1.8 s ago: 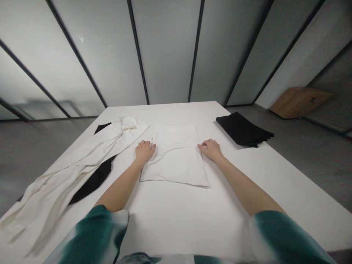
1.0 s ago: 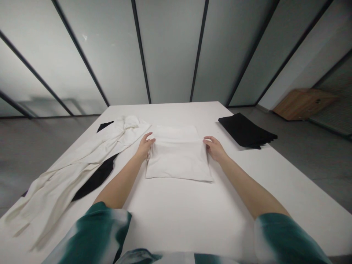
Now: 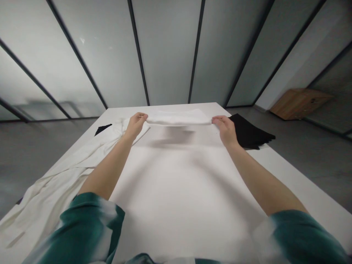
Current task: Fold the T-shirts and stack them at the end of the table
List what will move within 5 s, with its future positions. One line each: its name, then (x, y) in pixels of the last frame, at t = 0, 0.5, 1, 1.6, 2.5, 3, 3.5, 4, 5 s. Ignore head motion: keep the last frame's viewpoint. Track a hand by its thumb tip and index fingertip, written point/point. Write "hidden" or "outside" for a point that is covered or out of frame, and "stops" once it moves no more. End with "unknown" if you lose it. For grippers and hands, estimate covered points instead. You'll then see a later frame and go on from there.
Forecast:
folded white T-shirt: (179, 118) (177, 139) (174, 144) (174, 142) (177, 147) (176, 148) (177, 148) (176, 148) (180, 145)
left hand: (145, 116)/(145, 117) (169, 157)/(170, 150) (168, 155)/(167, 148) (170, 158)/(170, 157) (160, 139)/(161, 140) (173, 148)/(172, 141) (162, 143)/(160, 139) (156, 139)/(155, 148) (163, 150)/(168, 143)
right hand: (215, 119)/(213, 120) (194, 150)/(192, 145) (189, 156)/(188, 151) (183, 162)/(183, 153) (192, 138)/(189, 136) (180, 143)/(179, 137) (189, 143)/(188, 140) (191, 142)/(193, 145) (193, 143)/(194, 145)

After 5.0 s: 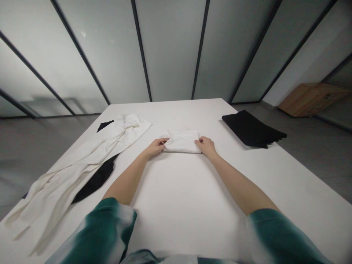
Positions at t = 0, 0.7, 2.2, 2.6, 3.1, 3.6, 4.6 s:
folded white T-shirt: (183, 142) (182, 143) (274, 111) (287, 91) (251, 121) stops
left hand: (165, 148)/(170, 140) (161, 146)/(164, 137) (158, 140)/(158, 144) (158, 141)/(158, 144) (158, 141)/(158, 144) (159, 142)/(159, 144) (129, 139)/(119, 133)
right hand: (196, 141)/(197, 143) (197, 141)/(197, 143) (284, 99)/(293, 102) (295, 92)/(306, 89) (257, 129)/(265, 127) (217, 130)/(221, 131) (202, 141)/(204, 142)

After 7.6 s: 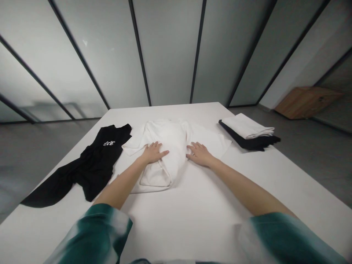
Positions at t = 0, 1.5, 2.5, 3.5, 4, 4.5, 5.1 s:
loose white T-shirt: (171, 148) (172, 144) (175, 143) (175, 140) stops
left hand: (166, 151)/(162, 145) (149, 137)/(147, 146) (173, 144)/(178, 147) (175, 152)/(174, 152) (175, 147)/(174, 145) (156, 136)/(161, 137) (178, 160)/(181, 153)
right hand: (187, 152)/(187, 146) (201, 138)/(199, 137) (183, 153)/(178, 148) (180, 157)/(177, 154) (180, 156)/(179, 144) (199, 138)/(197, 140) (183, 149)/(182, 151)

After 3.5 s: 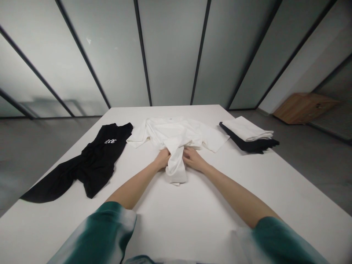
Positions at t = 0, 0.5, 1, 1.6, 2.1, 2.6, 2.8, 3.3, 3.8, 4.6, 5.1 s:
loose white T-shirt: (176, 141) (177, 140) (176, 139) (178, 139) (177, 140) (181, 143) (184, 151) (179, 151) (173, 158) (173, 163) (173, 165)
left hand: (176, 152)/(175, 153) (176, 147)/(175, 145) (158, 136)/(162, 137) (179, 160)/(181, 154) (171, 145)/(174, 142) (138, 123)/(135, 121) (136, 126)/(136, 126) (155, 156)/(156, 156) (153, 152)/(152, 151) (157, 156)/(154, 147) (154, 145)/(147, 139)
right hand: (180, 157)/(177, 154) (181, 156)/(180, 144) (200, 139)/(198, 141) (185, 149)/(183, 151) (188, 153)/(184, 146) (222, 131)/(222, 133) (234, 131)/(236, 134) (196, 157)/(194, 148) (193, 152)/(194, 154) (188, 161)/(189, 152) (219, 144)/(226, 143)

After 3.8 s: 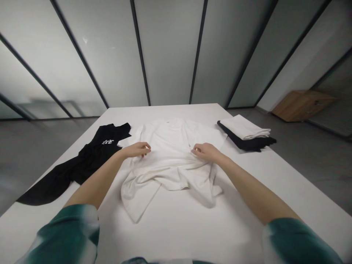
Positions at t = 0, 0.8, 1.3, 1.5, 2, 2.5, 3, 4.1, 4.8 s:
loose white T-shirt: (172, 158) (171, 163) (172, 165) (172, 165) (173, 165) (174, 165) (173, 165) (175, 164) (175, 162)
left hand: (151, 152)/(150, 152) (155, 156)/(153, 147) (152, 145)/(146, 139) (150, 145)/(141, 140) (150, 145)/(141, 140) unknown
right hand: (191, 152)/(193, 154) (187, 160)/(187, 152) (217, 143)/(224, 142) (217, 142)/(228, 142) (218, 141)/(221, 135) (219, 128)/(217, 125) (197, 130)/(195, 129) (202, 144)/(202, 138) (204, 145)/(202, 143)

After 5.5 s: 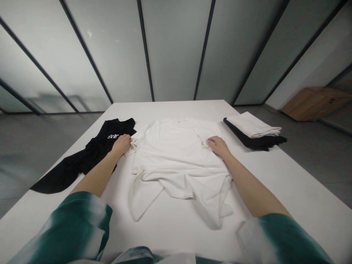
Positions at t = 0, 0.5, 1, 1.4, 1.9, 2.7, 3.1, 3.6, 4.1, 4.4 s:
loose white T-shirt: (178, 159) (177, 159) (178, 159) (178, 159) (178, 159) (177, 158) (178, 155) (178, 155) (178, 150) (178, 151)
left hand: (129, 140)/(131, 140) (123, 136)/(121, 135) (115, 120)/(115, 118) (141, 111)/(142, 109) (158, 143)/(155, 136) (157, 141)/(153, 134) (161, 136)/(154, 129) (167, 142)/(159, 134) (167, 136)/(161, 128) (158, 145)/(153, 137)
right hand: (208, 142)/(206, 141) (208, 142)/(206, 142) (208, 142)/(206, 142) (208, 142)/(206, 142) (208, 142)/(206, 142) (205, 143)/(205, 141) (198, 138)/(200, 132) (192, 144)/(197, 137) (196, 136)/(198, 130) (205, 144)/(206, 138)

